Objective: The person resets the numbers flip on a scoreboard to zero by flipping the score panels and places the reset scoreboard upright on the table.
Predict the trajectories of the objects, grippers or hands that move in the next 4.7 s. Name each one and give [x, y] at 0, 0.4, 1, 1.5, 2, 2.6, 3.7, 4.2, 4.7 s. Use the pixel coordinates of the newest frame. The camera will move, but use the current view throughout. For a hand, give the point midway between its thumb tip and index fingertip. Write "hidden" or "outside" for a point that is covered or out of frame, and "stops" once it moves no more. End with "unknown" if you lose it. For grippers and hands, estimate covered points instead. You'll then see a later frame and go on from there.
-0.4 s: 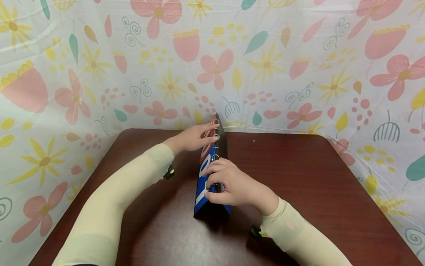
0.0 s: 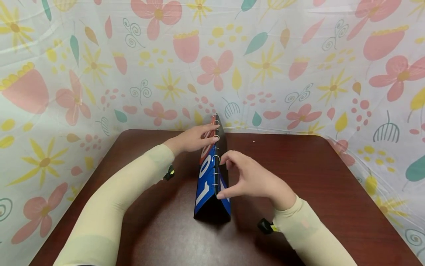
right hand: [224, 182] [225, 190] [230, 184] [255, 175] [258, 158] [228, 152] [205, 190] [207, 200] unknown

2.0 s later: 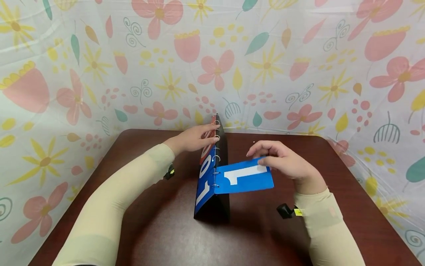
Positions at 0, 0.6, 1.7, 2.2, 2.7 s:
right hand: [259, 158] [228, 152] [206, 190] [208, 200] unknown

